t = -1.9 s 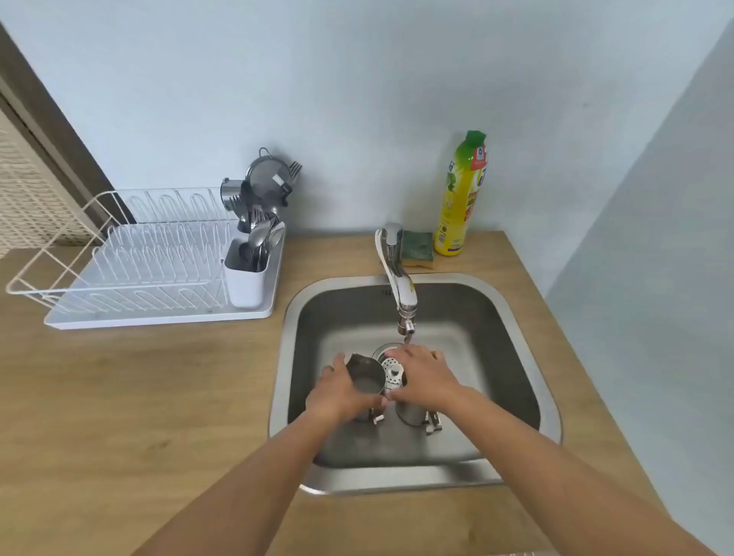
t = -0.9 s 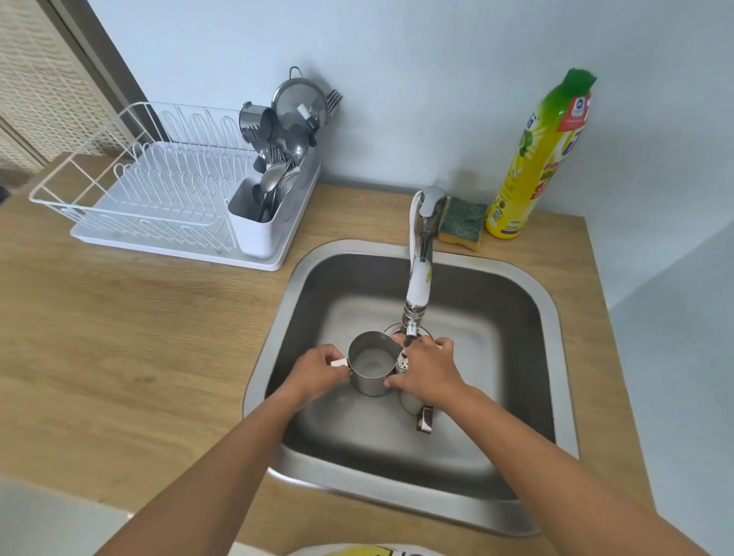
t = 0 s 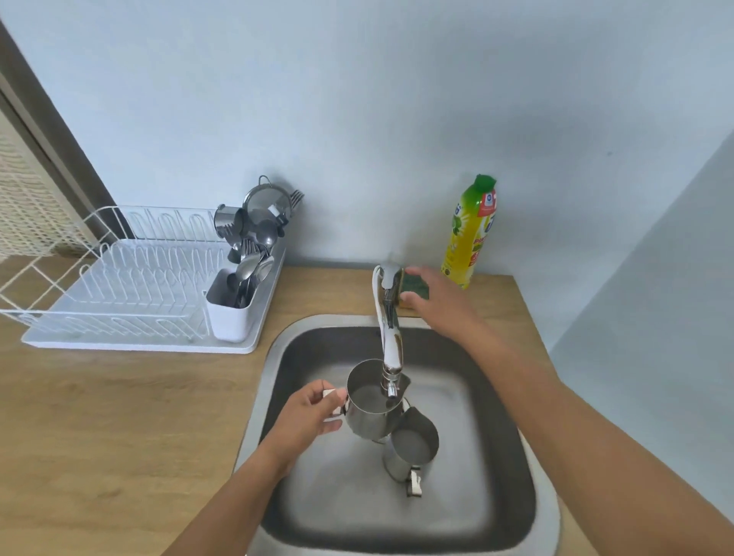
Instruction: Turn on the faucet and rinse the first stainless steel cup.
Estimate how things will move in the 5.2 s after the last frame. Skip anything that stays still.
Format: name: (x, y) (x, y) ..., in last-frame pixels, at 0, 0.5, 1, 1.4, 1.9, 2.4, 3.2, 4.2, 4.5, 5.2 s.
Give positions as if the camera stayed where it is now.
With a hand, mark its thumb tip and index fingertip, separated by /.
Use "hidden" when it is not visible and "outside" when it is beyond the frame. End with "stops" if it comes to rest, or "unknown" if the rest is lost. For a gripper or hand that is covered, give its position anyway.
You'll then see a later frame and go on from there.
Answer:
stainless steel cup with handle and spout: (374, 398) (372, 402) (376, 404) (377, 407) (377, 411) (375, 413) (378, 420) (379, 432) (378, 436) (386, 437)
stainless steel cup with handle and spout: (411, 445) (411, 445) (411, 445) (411, 445) (411, 445) (405, 448) (429, 415) (436, 407) stops
left hand: (346, 390)/(342, 403) (343, 392)/(341, 402) (349, 393)/(344, 404) (348, 395)/(344, 406) (348, 399)/(345, 410) (345, 402)/(344, 410) (349, 409)/(347, 418) (354, 420)/(348, 430) (350, 417)/(348, 429) (354, 423)/(355, 438)
right hand: (403, 292)/(407, 269) (381, 289)/(384, 268) (387, 281)/(384, 267) (384, 278)/(384, 267) (422, 350)/(426, 332) (392, 464)/(418, 407) (430, 428)/(445, 382) (382, 459)/(395, 414) (379, 453)/(393, 413) (385, 452)/(399, 410)

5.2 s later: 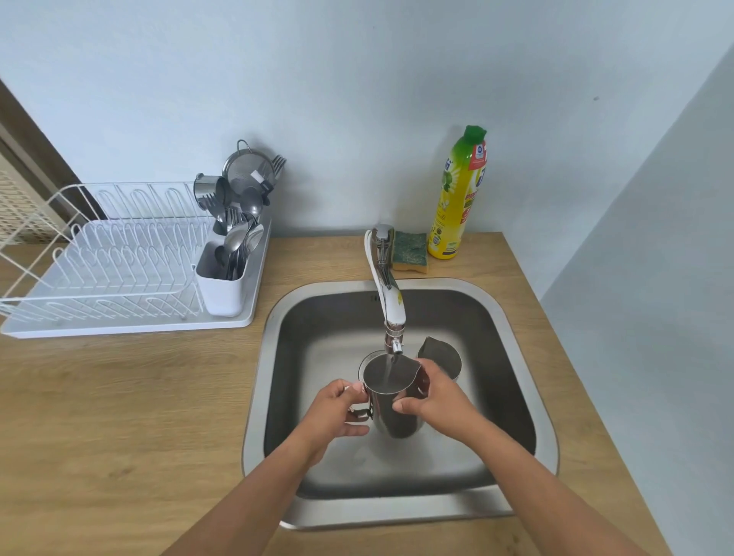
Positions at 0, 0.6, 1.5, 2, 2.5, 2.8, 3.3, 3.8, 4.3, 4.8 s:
stainless steel cup with handle and spout: (392, 393) (391, 393) (387, 403) (388, 408) (391, 395) (398, 384) (383, 363) (372, 405) (402, 400) (394, 375)
left hand: (360, 383)/(362, 398) (357, 382)/(359, 395) (347, 375)/(352, 387) (345, 378)/(354, 396) (353, 384)/(360, 389) (358, 392)/(366, 392) (353, 379)/(361, 375) (340, 374)/(344, 386) (359, 388)/(367, 393) (354, 380)/(358, 383)
right hand: (393, 407)/(403, 367) (392, 406)/(401, 368) (389, 369)/(397, 396) (388, 364)/(402, 400) (381, 406)/(405, 368) (389, 412)/(414, 359) (383, 400)/(399, 344) (376, 411)/(395, 384) (392, 411)/(420, 372) (389, 408)/(412, 363)

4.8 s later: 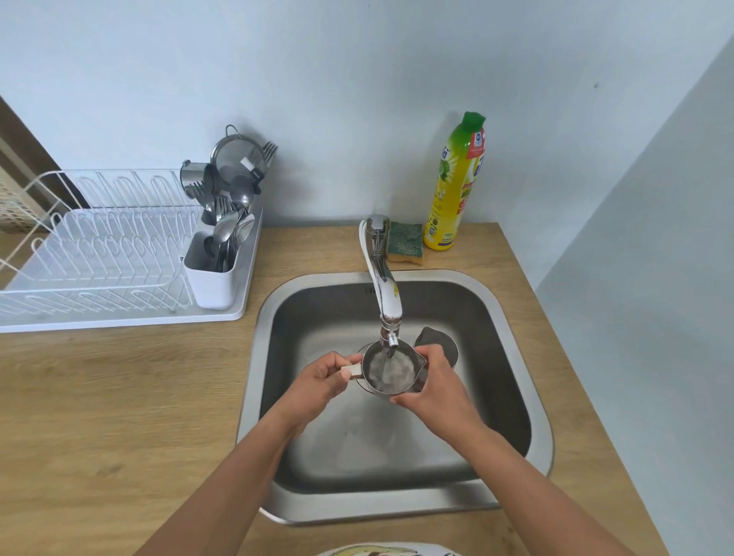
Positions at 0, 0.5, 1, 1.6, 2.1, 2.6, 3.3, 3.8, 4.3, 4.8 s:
stainless steel cup with handle and spout: (390, 368) (381, 378) (383, 363) (384, 373) (375, 389) (381, 395) (382, 396) (390, 386) (364, 366) (380, 400)
left hand: (349, 374)/(353, 376) (343, 371)/(343, 378) (347, 377)/(349, 378) (346, 372)/(350, 378) (333, 357)/(338, 373) (338, 365)/(342, 384) (338, 379)/(345, 386) (351, 380)/(359, 378) (335, 366)/(341, 363) (336, 371)/(340, 380)
right hand: (384, 402)/(408, 356) (389, 395)/(399, 354) (390, 391)/(396, 343) (391, 392)/(403, 351) (387, 366)/(390, 370) (390, 355)/(387, 383) (369, 394)/(392, 363) (382, 407)/(405, 350) (371, 404)/(382, 352) (381, 399)/(398, 369)

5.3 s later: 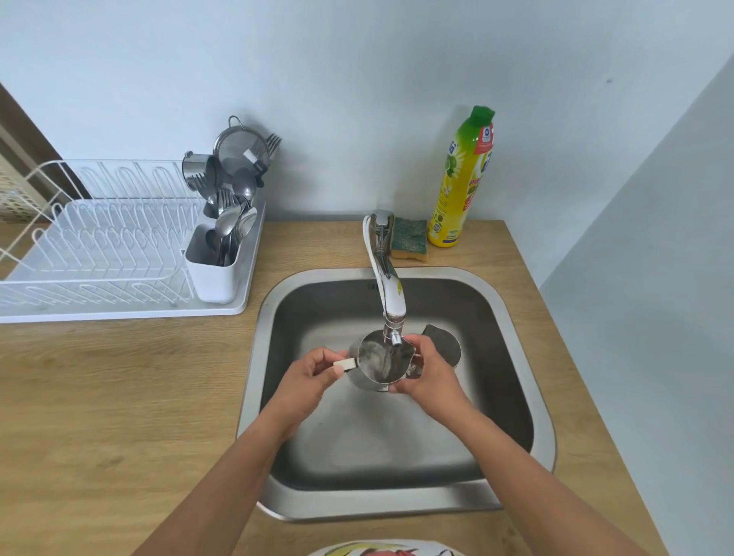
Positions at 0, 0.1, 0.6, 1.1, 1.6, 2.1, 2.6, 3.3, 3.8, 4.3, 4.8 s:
stainless steel cup with handle and spout: (382, 360) (375, 364) (379, 375) (380, 370) (380, 397) (382, 398) (385, 396) (398, 388) (383, 364) (374, 378) (374, 371)
left hand: (342, 370)/(347, 367) (338, 370)/(343, 369) (340, 373)/(343, 376) (339, 371)/(344, 373) (334, 367)/(340, 379) (338, 368)/(343, 386) (341, 368)/(345, 385) (355, 365)/(361, 368) (348, 366)/(349, 366) (339, 367)/(339, 366) (337, 361)/(338, 361)
right hand: (387, 392)/(399, 344) (387, 396)/(393, 350) (390, 387)/(398, 346) (389, 386)/(398, 344) (382, 372)/(394, 358) (382, 358)/(392, 381) (382, 358)/(389, 372) (385, 382)/(414, 353) (379, 398)/(402, 353) (377, 392)/(393, 352) (376, 384)/(392, 348)

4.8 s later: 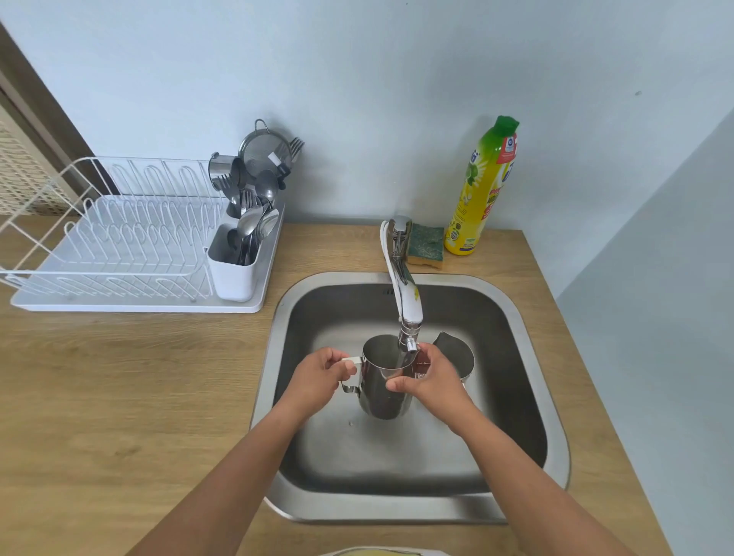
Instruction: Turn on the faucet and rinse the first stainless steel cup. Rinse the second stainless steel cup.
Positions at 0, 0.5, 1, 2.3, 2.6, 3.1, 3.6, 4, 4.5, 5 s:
stainless steel cup with handle and spout: (387, 376) (388, 394) (388, 408) (354, 392) (345, 354) (353, 346) (352, 350) (348, 347) (345, 342) (346, 339)
stainless steel cup with handle and spout: (452, 357) (452, 357) (452, 357) (452, 357) (449, 363) (448, 365) (440, 377) (419, 384) (403, 392) (393, 380)
left hand: (350, 364)/(351, 365) (347, 364)/(351, 371) (350, 383)/(353, 380) (329, 359)/(336, 361) (322, 345)/(334, 332) (331, 364)/(337, 356) (341, 371)/(337, 364) (323, 366)/(332, 364) (326, 356)/(328, 349) (394, 418)/(377, 350)
right hand: (389, 389)/(405, 354) (387, 372)/(403, 370) (393, 372)/(398, 402) (397, 380)/(401, 391) (452, 372)/(456, 372) (451, 369)/(457, 394) (449, 385)/(453, 398) (436, 385)/(437, 397) (423, 389)/(424, 399) (415, 386)/(420, 393)

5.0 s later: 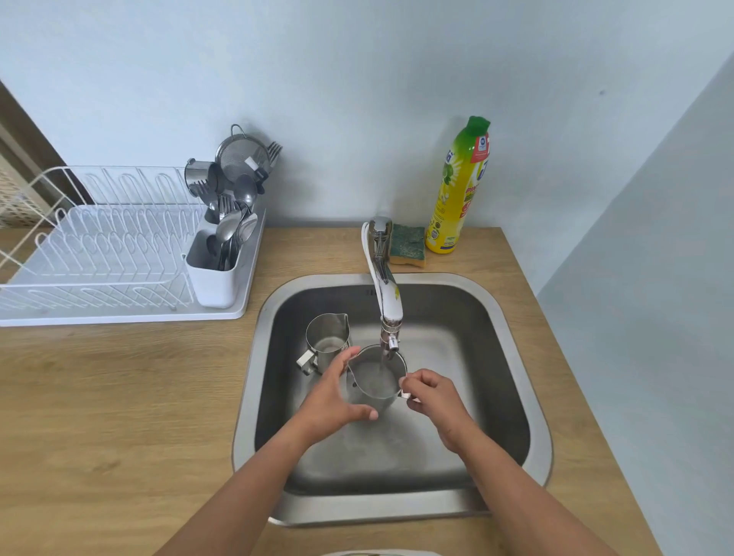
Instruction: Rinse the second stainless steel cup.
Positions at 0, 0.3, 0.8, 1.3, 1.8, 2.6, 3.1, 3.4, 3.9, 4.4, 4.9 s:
stainless steel cup with handle and spout: (375, 377) (383, 373) (380, 387) (377, 397) (380, 409) (397, 366) (378, 351) (363, 387) (392, 376) (376, 380) (378, 376)
left hand: (380, 416)/(362, 350) (380, 398)/(374, 349) (378, 400)/(368, 356) (373, 370)/(363, 382) (370, 367)/(370, 397) (404, 395)/(381, 350) (388, 381)/(361, 329) (384, 384)/(349, 346) (400, 400)/(377, 356) (387, 404)/(362, 358) (386, 402)/(363, 357)
right hand: (400, 383)/(405, 390) (409, 378)/(409, 382) (405, 374)/(412, 384) (413, 371)/(412, 389) (414, 379)/(416, 400) (435, 361)/(432, 366) (415, 359)/(408, 359) (400, 368)/(392, 376) (431, 360)/(428, 365) (414, 368)/(413, 372) (416, 368)/(414, 371)

